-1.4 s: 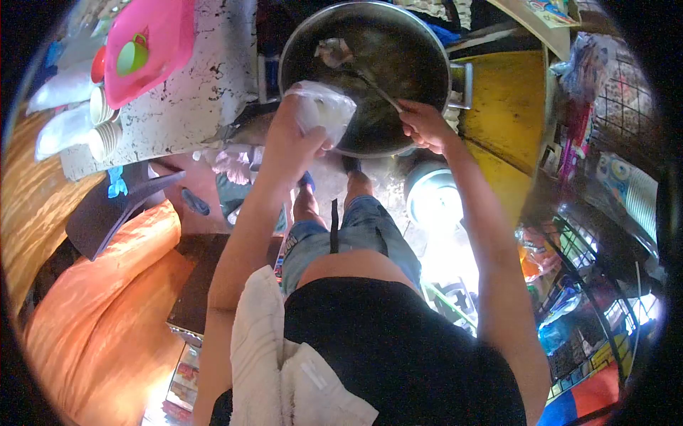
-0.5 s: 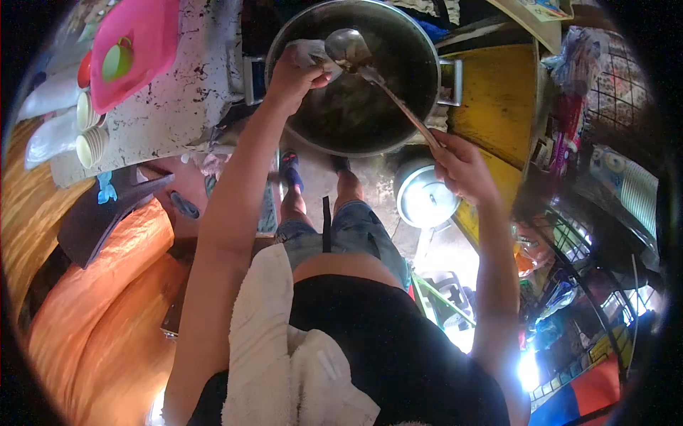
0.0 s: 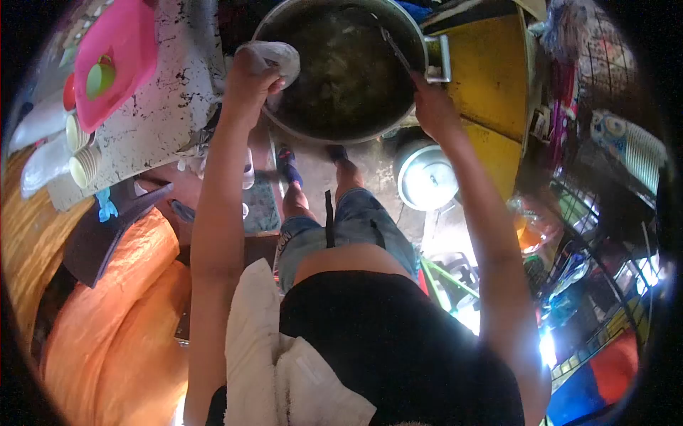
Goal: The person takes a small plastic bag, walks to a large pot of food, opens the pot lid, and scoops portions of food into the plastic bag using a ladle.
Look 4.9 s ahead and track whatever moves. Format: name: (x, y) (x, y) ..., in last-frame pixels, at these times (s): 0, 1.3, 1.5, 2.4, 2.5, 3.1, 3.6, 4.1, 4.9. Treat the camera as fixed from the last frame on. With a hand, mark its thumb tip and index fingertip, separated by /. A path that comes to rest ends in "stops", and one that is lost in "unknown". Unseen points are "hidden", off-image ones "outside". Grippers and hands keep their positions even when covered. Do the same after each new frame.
small clear plastic bag: (274, 64) (265, 57) (268, 58) (258, 60) (257, 59) (258, 56) (292, 44) (319, 34) (284, 39)
long metal ladle: (391, 44) (371, 99) (369, 99) (349, 99) (350, 102) (338, 97) (405, 74) (374, 91) (375, 115)
left hand: (280, 68)/(269, 54) (250, 67)/(248, 29) (251, 68)/(248, 31) (243, 69)/(240, 35) (243, 68)/(240, 35) (247, 66)/(247, 31) (294, 48)/(283, 15) (316, 41)/(313, 17) (271, 43)/(270, 12)
right hand: (421, 96)/(413, 76) (377, 107)/(374, 102) (380, 107)/(380, 104) (371, 101)/(363, 101) (371, 107)/(366, 107) (380, 121)/(374, 112) (468, 155)/(458, 135) (413, 176)/(404, 141) (395, 125)/(390, 130)

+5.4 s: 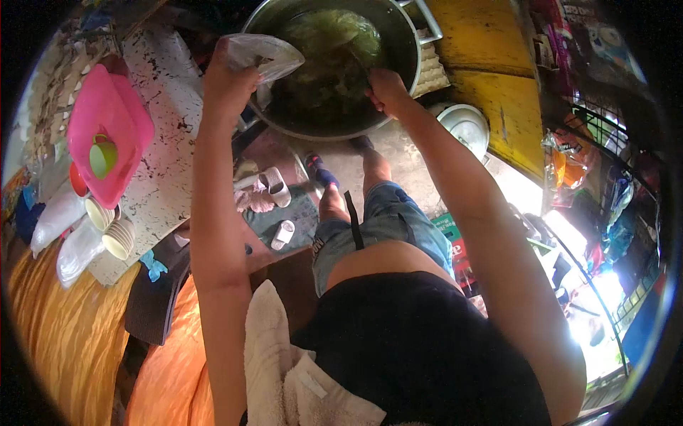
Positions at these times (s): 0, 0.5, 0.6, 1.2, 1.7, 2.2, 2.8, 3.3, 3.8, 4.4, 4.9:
small clear plastic bag: (267, 59) (270, 54) (271, 53) (279, 56) (280, 61) (269, 64) (264, 75) (264, 78) (263, 77) (279, 63) (288, 48)
long metal ladle: (359, 64) (353, 55) (350, 55) (358, 66) (369, 51) (345, 61) (360, 54) (343, 66) (328, 60) (381, 47) (356, 84)
left hand: (254, 68)/(243, 44) (258, 64)/(251, 37) (260, 64)/(253, 37) (269, 62)/(261, 35) (267, 70)/(261, 42) (262, 72)/(255, 49) (258, 84)/(245, 58) (258, 87)/(238, 61) (256, 89)/(237, 60) (273, 68)/(259, 47) (288, 52)/(270, 19)
right hand: (371, 78)/(367, 84) (361, 53)/(358, 59) (358, 62)/(354, 66) (378, 85)/(373, 81) (380, 82)/(383, 85) (344, 57)/(346, 64) (376, 65)/(378, 64) (351, 70)/(351, 68) (354, 74)/(346, 66) (452, 112)/(436, 93) (429, 153)/(412, 126)

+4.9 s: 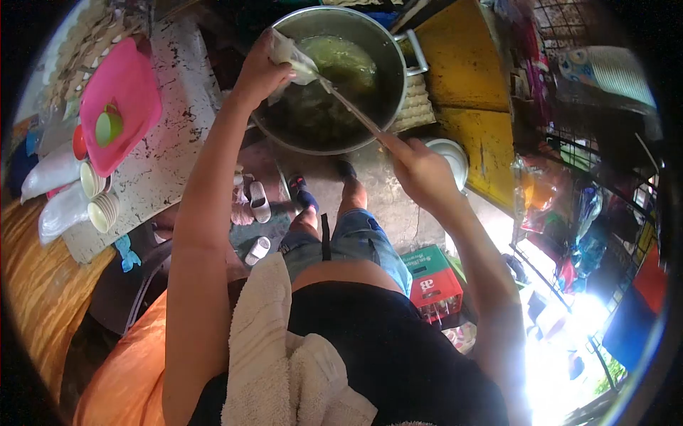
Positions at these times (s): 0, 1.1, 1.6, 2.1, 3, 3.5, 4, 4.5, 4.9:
small clear plastic bag: (292, 62) (260, 116) (255, 146) (260, 117) (272, 69) (275, 68) (272, 69) (282, 62) (275, 60)
long metal ladle: (344, 101) (109, 87) (130, 109) stops
green plastic scoop cup: (109, 127) (109, 127) (109, 130) (188, 83) (322, 48) (326, 21) (299, 50) (353, 47) (332, 56)
left hand: (291, 65)/(283, 34) (269, 132)/(237, 94) (277, 149)/(254, 111) unknown
right hand: (398, 161)/(385, 136) (137, 71)/(141, 65) (94, 126)/(90, 120) unknown

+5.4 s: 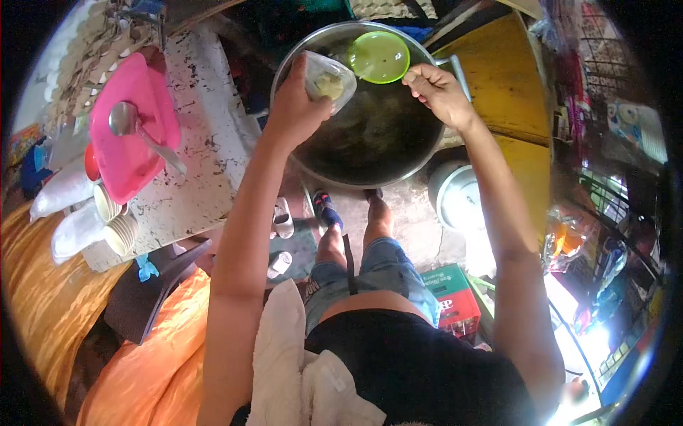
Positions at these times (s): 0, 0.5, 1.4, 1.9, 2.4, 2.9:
small clear plastic bag: (329, 83) (335, 99) (328, 98) (335, 90) (340, 112) (340, 138)
green plastic scoop cup: (379, 58) (366, 84) (378, 61) (353, 96) (281, 102) (98, 181)
left hand: (322, 100)/(302, 58) (334, 116)/(316, 67) (323, 115)/(303, 71) (349, 114)/(314, 61) (331, 132)/(298, 82) (346, 153)/(324, 104)
right hand: (405, 78)/(402, 85) (387, 111)/(385, 110) (393, 78)/(391, 83) (376, 118)/(381, 113) (380, 94)/(385, 91) (123, 65)/(132, 59)

